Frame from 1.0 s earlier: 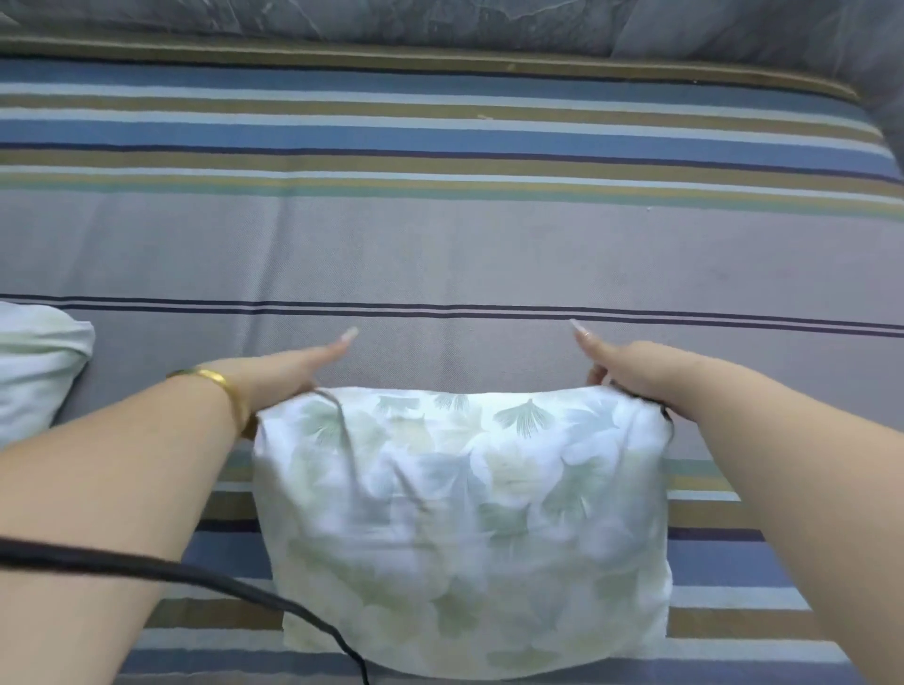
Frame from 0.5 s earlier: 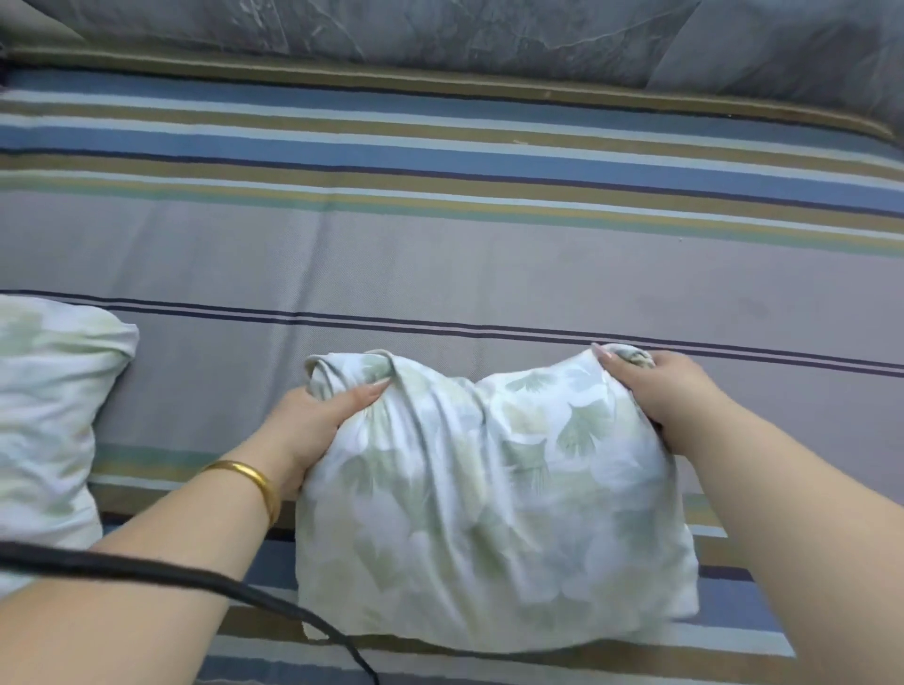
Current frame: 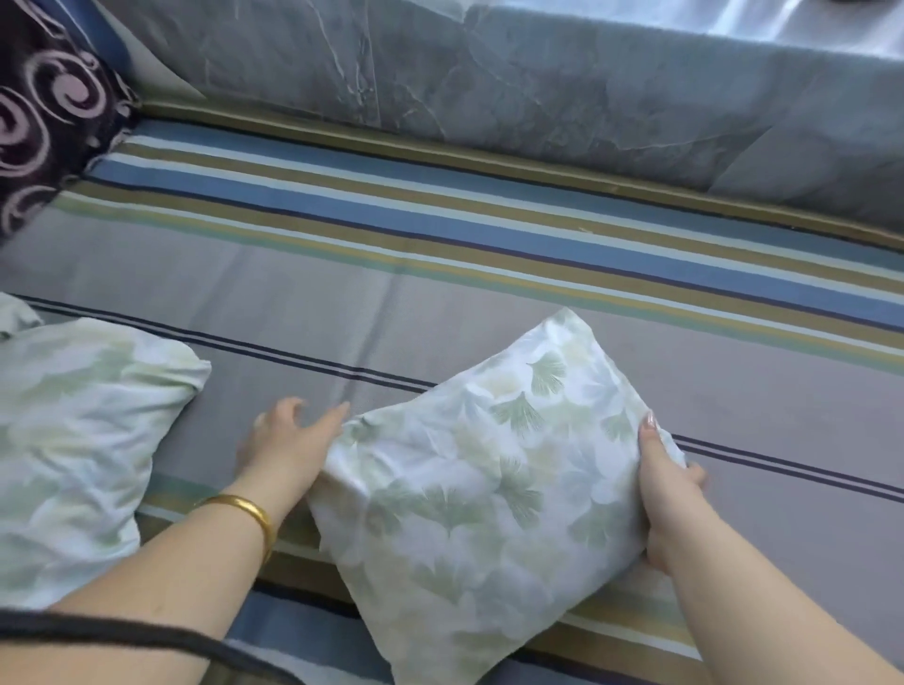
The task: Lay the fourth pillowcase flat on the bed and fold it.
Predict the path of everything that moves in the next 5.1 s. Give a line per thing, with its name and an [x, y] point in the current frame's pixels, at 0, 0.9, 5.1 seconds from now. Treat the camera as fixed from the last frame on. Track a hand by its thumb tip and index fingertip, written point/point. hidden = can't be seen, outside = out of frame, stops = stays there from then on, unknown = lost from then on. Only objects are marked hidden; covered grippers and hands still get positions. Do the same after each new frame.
folded white pillowcase with green leaf print: [492, 494] [457, 461] [31, 177]
left hand: [351, 404]/[309, 414] [443, 369]/[441, 402] outside
right hand: [648, 410]/[676, 463] [562, 390]/[471, 411] [86, 127]/[141, 190]

